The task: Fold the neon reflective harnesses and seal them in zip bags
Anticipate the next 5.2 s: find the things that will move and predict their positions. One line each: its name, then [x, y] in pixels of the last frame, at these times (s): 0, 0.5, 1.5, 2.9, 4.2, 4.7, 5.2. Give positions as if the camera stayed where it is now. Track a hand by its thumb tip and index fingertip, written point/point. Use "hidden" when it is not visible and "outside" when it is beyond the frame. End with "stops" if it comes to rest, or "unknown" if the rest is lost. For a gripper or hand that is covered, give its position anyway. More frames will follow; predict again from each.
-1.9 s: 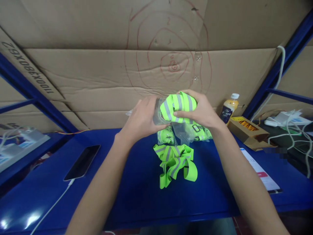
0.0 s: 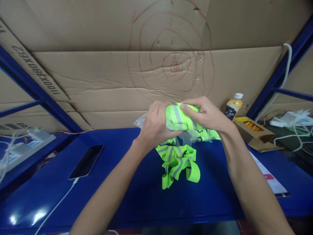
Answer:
folded neon reflective harness: [180, 117] [182, 116] [181, 118] [170, 120] [167, 126] stops
clear plastic zip bag: [150, 120] [152, 120] [154, 124] [161, 120] [167, 124] stops
left hand: [180, 128]/[174, 107] [186, 129]/[173, 104] [190, 127]/[178, 103] [175, 126]/[170, 112] [168, 100]/[161, 101] [170, 101]/[172, 107] [170, 104]/[168, 106]
right hand: [178, 108]/[184, 118] [181, 112]/[171, 106] [177, 114]/[175, 116] [170, 121]/[171, 118] [173, 119]/[172, 118] [178, 104]/[182, 106] [174, 111]/[182, 112]

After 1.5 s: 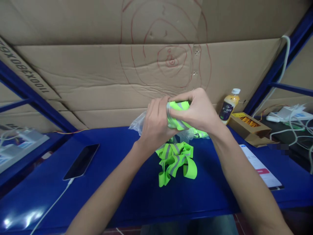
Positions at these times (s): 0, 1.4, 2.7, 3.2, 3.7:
folded neon reflective harness: [177, 115] [166, 117] [162, 123] stops
clear plastic zip bag: [148, 121] [157, 117] [162, 121] stops
left hand: [187, 124]/[173, 100] [171, 123]/[166, 109] [162, 96]/[156, 98] [165, 97]/[167, 104] [164, 100]/[163, 102]
right hand: [172, 110]/[170, 113] [165, 119]/[166, 115] [169, 116]/[168, 115] [173, 100]/[178, 103] [169, 108]/[178, 109]

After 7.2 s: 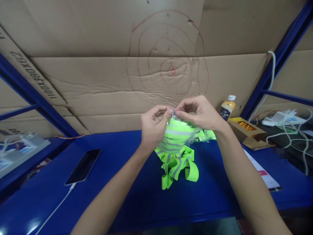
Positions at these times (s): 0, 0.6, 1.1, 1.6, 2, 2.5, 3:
folded neon reflective harness: [176, 134] [174, 136] [172, 137] [171, 136] [171, 131] [170, 131] [169, 128]
clear plastic zip bag: [176, 131] [175, 133] [173, 133] [171, 133] [171, 128] [169, 128] [169, 126]
left hand: [177, 109]/[175, 112] [179, 110]/[172, 117] [177, 111]/[174, 115] [174, 112]/[171, 114] [174, 110]/[172, 113] [174, 113]/[172, 113] [166, 107]/[164, 109]
right hand: [170, 119]/[178, 119] [172, 120]/[178, 122] [168, 123]/[177, 121] [167, 120]/[175, 120] [171, 114]/[175, 117] [174, 116]/[176, 117] [175, 112]/[179, 114]

